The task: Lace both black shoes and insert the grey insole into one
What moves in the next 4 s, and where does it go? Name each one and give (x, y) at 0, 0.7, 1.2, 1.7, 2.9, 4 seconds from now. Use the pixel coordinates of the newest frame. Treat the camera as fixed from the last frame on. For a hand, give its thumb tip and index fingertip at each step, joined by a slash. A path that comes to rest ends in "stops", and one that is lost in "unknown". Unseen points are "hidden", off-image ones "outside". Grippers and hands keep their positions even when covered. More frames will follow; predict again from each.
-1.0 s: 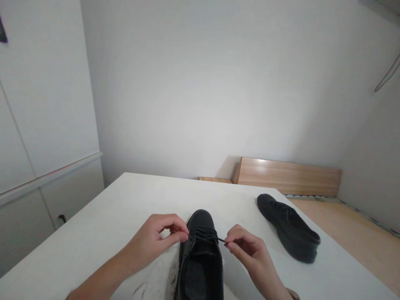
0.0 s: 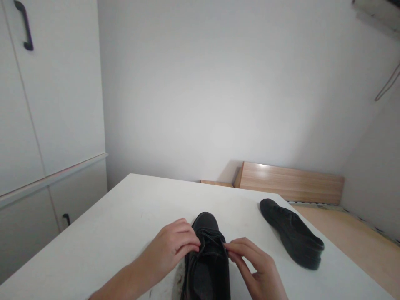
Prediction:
black shoelace: (211, 239) (213, 235) (211, 224) (213, 227) (210, 241) (216, 236)
left hand: (199, 242)/(202, 250) (202, 238)/(206, 245) (217, 214)/(213, 220) (218, 225)/(216, 236) (195, 244)/(193, 251) (215, 241)/(213, 242)
right hand: (231, 252)/(223, 250) (227, 245)/(217, 250) (213, 217)/(214, 219) (214, 224)/(213, 225) (229, 234)/(230, 239) (225, 225)/(226, 224)

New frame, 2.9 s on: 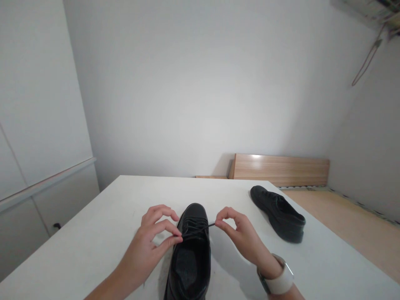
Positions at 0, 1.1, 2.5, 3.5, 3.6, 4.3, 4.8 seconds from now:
left hand: (181, 231)/(179, 238) (200, 226)/(198, 228) (198, 235)/(202, 233) (192, 229)/(198, 238) (192, 228)/(199, 235) (188, 236)/(192, 232) (190, 223)/(190, 220)
right hand: (214, 219)/(216, 224) (209, 211)/(212, 210) (210, 238)/(204, 245) (198, 226)/(197, 232) (199, 226)/(198, 232) (209, 230)/(202, 230) (209, 228)/(202, 229)

